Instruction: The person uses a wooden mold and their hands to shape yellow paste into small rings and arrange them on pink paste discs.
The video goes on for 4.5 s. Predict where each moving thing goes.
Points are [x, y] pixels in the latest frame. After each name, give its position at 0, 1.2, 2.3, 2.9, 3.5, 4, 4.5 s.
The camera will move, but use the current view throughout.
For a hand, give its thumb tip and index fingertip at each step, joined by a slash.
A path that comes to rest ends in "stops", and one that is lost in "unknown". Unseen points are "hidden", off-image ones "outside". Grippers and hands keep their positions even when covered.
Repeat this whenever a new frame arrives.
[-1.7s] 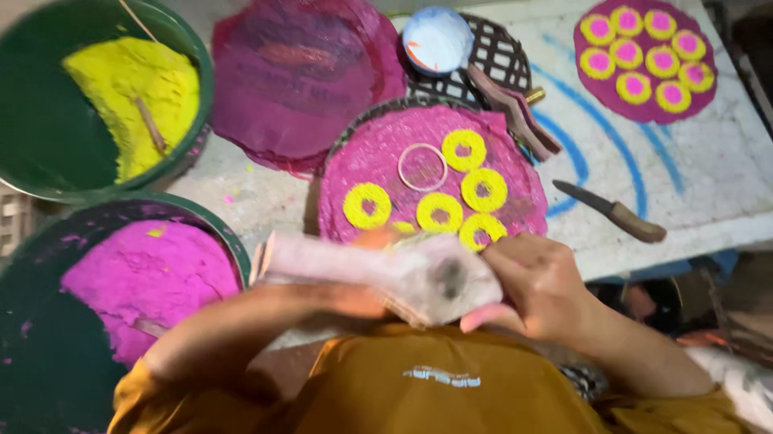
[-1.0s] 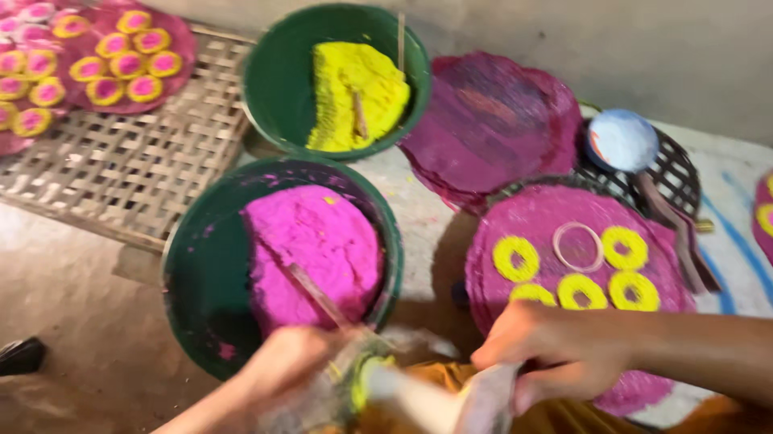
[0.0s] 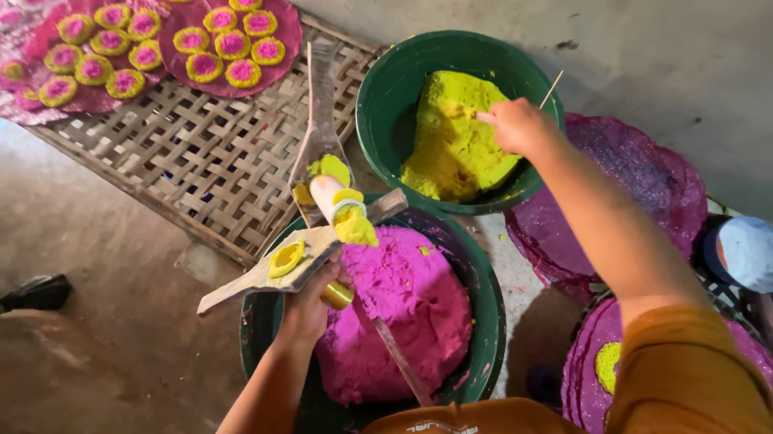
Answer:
wooden press with yellow paste: [314, 229] [488, 271] [482, 255] [464, 227] [454, 237] [380, 234] [656, 365]
short wooden spatula with yellow paste: [486, 117] [556, 270] [528, 244] [503, 264] [586, 251] [529, 198] [448, 143]
left hand: [333, 265]/[332, 250] [473, 276]/[468, 230] [495, 266]/[478, 231] [474, 242]/[467, 217] [447, 288]/[452, 258] [405, 274]/[402, 259] [604, 398]/[614, 345]
right hand: [494, 131]/[492, 126] [600, 281]/[576, 267] [598, 332]/[586, 294] [547, 313]/[537, 278] [625, 294]/[602, 266] [558, 239]/[542, 233] outside

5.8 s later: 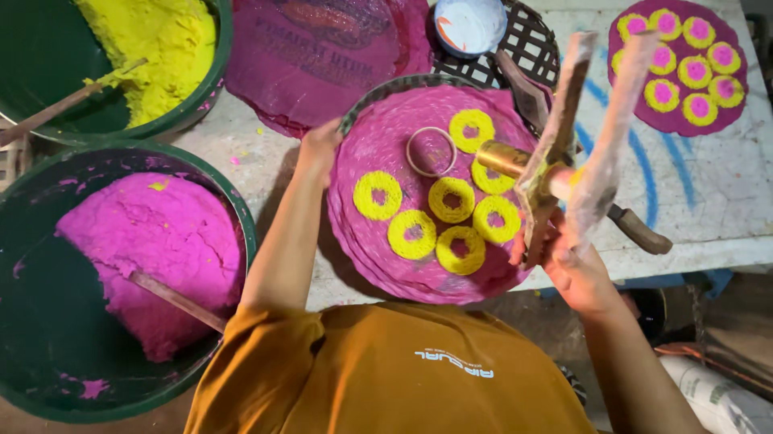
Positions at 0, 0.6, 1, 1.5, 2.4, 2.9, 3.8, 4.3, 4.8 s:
wooden press with yellow paste: [558, 175] [413, 166] [391, 113] [404, 103] [536, 133] [555, 145] [371, 174] [391, 163] [398, 175]
thin white ring mold: [431, 152] [431, 152] [431, 152] [431, 152] [422, 159] [386, 192] stops
left hand: [341, 138]/[348, 123] [323, 70]/[381, 66] [307, 64]/[333, 77] [341, 61]/[354, 75] [433, 187]/[411, 115] [398, 220]/[365, 149] [295, 105]/[315, 123] [322, 102]/[336, 118] [332, 118]/[340, 133]
right hand: [566, 257]/[526, 219] [501, 180]/[470, 213] [463, 137]/[475, 175] [466, 133]/[481, 155] [601, 166]/[540, 186] [620, 178]/[554, 201] [434, 159]/[464, 193] [441, 156]/[462, 172] [444, 166]/[464, 183]

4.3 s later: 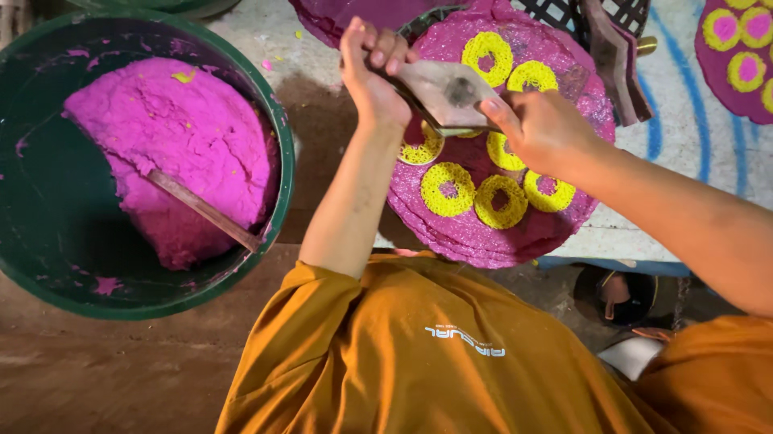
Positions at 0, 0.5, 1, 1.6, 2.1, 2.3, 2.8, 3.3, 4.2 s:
wooden press with yellow paste: [449, 96] [451, 112] [527, 84] [577, 115] outside outside outside stops
wooden press with pink paste: [614, 60] [614, 60] [614, 60] [614, 60] [614, 60] [614, 60] [580, 41] [510, 23] [403, 62]
thin white ring mold: [418, 140] [418, 140] [406, 142] [407, 138] [271, 168] [294, 171] [296, 102] [308, 117] [308, 117]
left hand: [353, 23]/[366, 47] [362, 46]/[368, 66] [409, 173]/[380, 94] [412, 174]/[380, 95] [302, 200]/[213, 137] [317, 202]/[237, 144] [310, 109]/[262, 97] [378, 42]/[356, 4] [342, 3]/[353, 32]
right hand: [483, 106]/[500, 129] [483, 119]/[499, 142] [577, 119]/[540, 158] [608, 160]/[547, 172] outside outside [586, 73]/[610, 54] [562, 75]/[550, 110] [461, 91]/[464, 100]

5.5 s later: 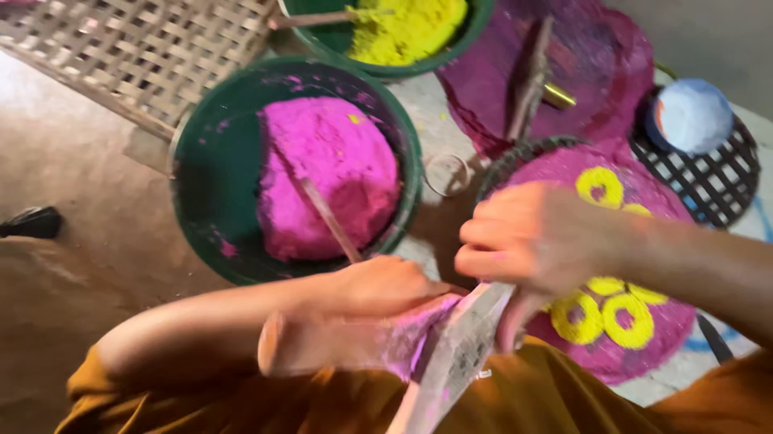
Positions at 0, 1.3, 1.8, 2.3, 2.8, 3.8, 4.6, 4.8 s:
wooden press with pink paste: [435, 350] [80, 159] [46, 165] [58, 157] [91, 128] [80, 64] [134, 112] [159, 122]
long wooden spatula with pink paste: [329, 219] [362, 195] [334, 161] [359, 217] [327, 124] [305, 158] [349, 121] [364, 128]
left hand: [427, 353]/[462, 316] [170, 178]/[152, 163] [163, 169]/[131, 151] [161, 160]/[116, 130] [227, 149]/[180, 91] [223, 107]/[201, 72] [236, 136]/[202, 80] [236, 140]/[215, 89]
right hand: [506, 349]/[483, 278] [322, 181]/[317, 176] [276, 183]/[282, 177] [328, 238]/[301, 230] [345, 126]/[330, 118] [313, 168]/[293, 140] [294, 145]/[288, 121] [260, 158]/[254, 138]

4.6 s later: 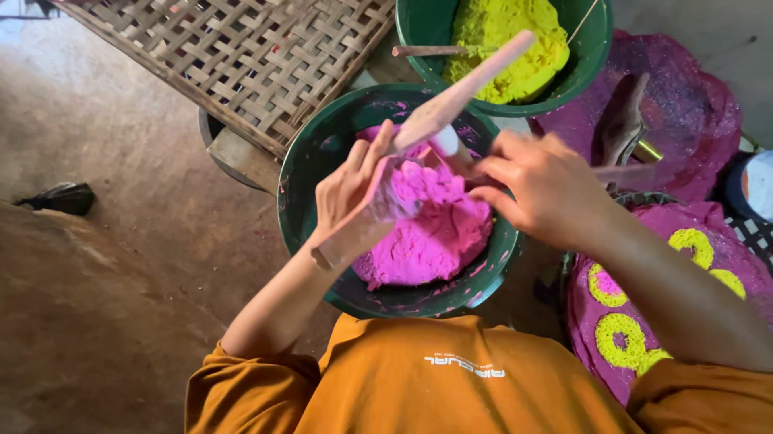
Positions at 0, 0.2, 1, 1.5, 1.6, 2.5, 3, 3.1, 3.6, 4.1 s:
wooden press with pink paste: [399, 169] [412, 180] [327, 151] [318, 157] [342, 157] [378, 167] [375, 162] [383, 156] [342, 121] [325, 109]
long wooden spatula with pink paste: [531, 178] [577, 198] [467, 118] [469, 103] [497, 125] [569, 188] [576, 187] [545, 195] [415, 173] [411, 190]
left hand: [399, 172]/[389, 118] [397, 174]/[396, 127] [340, 167]/[314, 133] [344, 165]/[326, 140] [357, 167]/[338, 129] [384, 179]/[389, 161] [387, 176]/[379, 115] [394, 184]/[388, 123] [352, 130]/[338, 98] [337, 106]/[288, 71]
right hand: [471, 194]/[465, 168] [451, 207]/[452, 188] [713, 79]/[693, 84] [563, 128]/[567, 93] [594, 124]/[607, 77] [527, 206]/[504, 183] [504, 199]/[493, 183] [464, 192]/[465, 179] [431, 193]/[411, 153] [433, 211]/[418, 178]

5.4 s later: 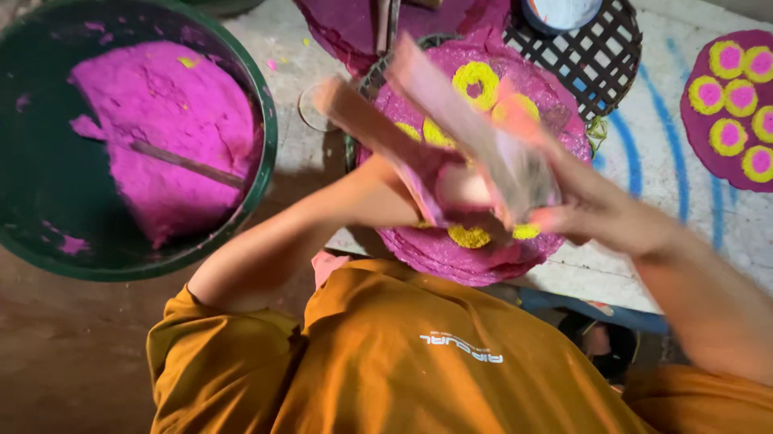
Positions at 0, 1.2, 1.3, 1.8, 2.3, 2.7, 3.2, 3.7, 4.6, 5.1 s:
wooden press with pink paste: [471, 169] [483, 164] [477, 158] [537, 181] [528, 162] [568, 129] [548, 118] [490, 90] [505, 40] [509, 39]
left hand: [468, 218]/[473, 190] [361, 87]/[390, 75] [360, 81]/[394, 66] [428, 83]/[470, 76] [446, 55]/[483, 60] [481, 5]/[513, 21] outside/[511, 13] outside outside outside
right hand: [550, 218]/[509, 171] [547, 190]/[525, 228] [545, 190]/[522, 220] [616, 216]/[570, 248] [594, 206]/[566, 238] [637, 168]/[583, 201] [601, 155]/[573, 193] [538, 122]/[523, 156] [550, 75]/[541, 121] [560, 74]/[528, 90]

